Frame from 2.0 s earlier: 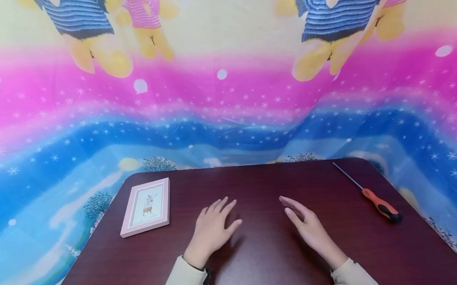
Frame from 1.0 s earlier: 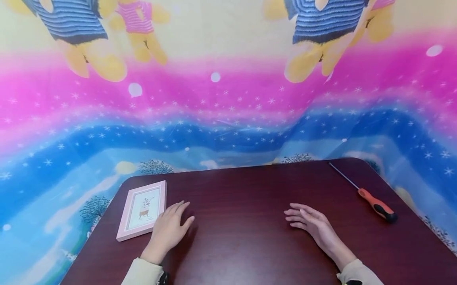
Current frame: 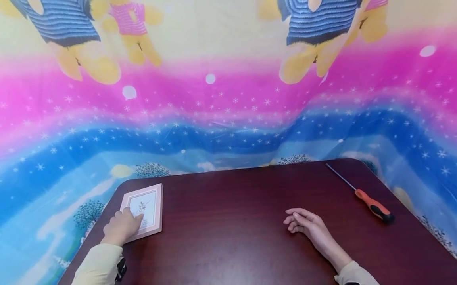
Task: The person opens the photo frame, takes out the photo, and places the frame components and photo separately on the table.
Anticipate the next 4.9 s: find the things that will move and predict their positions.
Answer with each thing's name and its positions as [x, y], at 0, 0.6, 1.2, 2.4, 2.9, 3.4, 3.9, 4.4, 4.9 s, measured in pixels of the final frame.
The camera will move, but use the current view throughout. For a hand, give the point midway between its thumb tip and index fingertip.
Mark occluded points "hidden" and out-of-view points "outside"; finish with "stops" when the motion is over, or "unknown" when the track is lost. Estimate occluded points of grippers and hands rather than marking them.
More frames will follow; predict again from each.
pink photo frame: [141, 212] [140, 212] [141, 212] [145, 211] [159, 208] [173, 202] [181, 200] [188, 198] [196, 198]
left hand: [135, 215] [124, 219] [120, 221] [126, 216] [141, 212] [156, 206] [164, 203] [171, 201] [178, 201]

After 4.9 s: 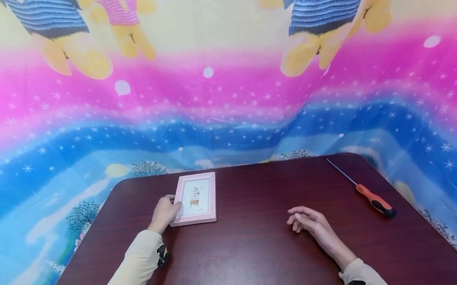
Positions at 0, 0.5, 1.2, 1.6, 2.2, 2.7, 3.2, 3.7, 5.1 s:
pink photo frame: [195, 198] [206, 197] [215, 195] [223, 194] [231, 192] [231, 192] [229, 191] [229, 188] [236, 179]
left hand: [177, 201] [188, 199] [198, 197] [206, 196] [215, 196] [216, 197] [212, 193] [212, 185] [228, 169]

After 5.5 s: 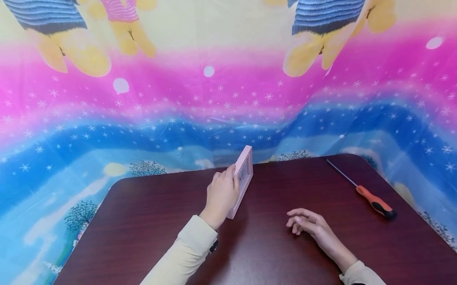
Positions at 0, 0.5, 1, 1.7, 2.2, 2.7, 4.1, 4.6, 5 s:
pink photo frame: [241, 179] [247, 174] [253, 183] [252, 191] stops
left hand: [239, 170] [249, 173] [265, 188] [262, 207] [259, 212] [260, 206] [235, 207] [238, 208] [239, 211]

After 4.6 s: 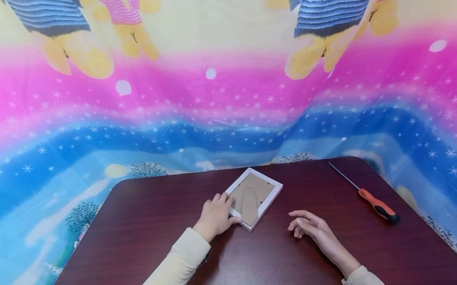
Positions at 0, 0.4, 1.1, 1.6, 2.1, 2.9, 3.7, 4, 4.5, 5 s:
left hand: [239, 211] [240, 214] [253, 217] [265, 218] [262, 215] [236, 210] [244, 214] [242, 217] stops
right hand: [296, 218] [296, 218] [296, 218] [296, 218] [296, 218] [290, 219] [302, 211] [311, 203] [333, 194] [353, 187]

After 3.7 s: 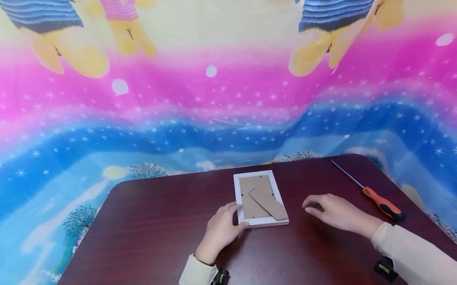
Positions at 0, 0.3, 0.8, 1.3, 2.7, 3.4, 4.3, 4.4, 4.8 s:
orange and black screwdriver: [369, 192] [369, 192] [369, 192] [369, 192] hidden [372, 184] [362, 195] [359, 195] [344, 199]
right hand: [307, 211] [315, 203] [337, 193] [357, 186] unknown

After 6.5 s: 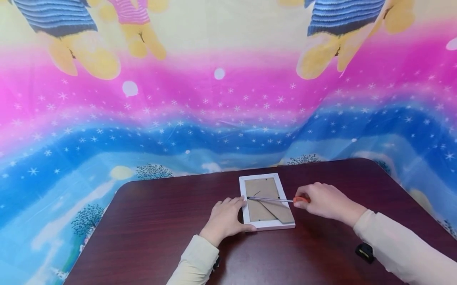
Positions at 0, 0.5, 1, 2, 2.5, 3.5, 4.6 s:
orange and black screwdriver: [296, 200] [291, 192] [284, 188] [263, 185] [256, 178] [287, 186] [330, 206]
right hand: [298, 205] [294, 197] [293, 190] [267, 178] [253, 185] [291, 189] [329, 210]

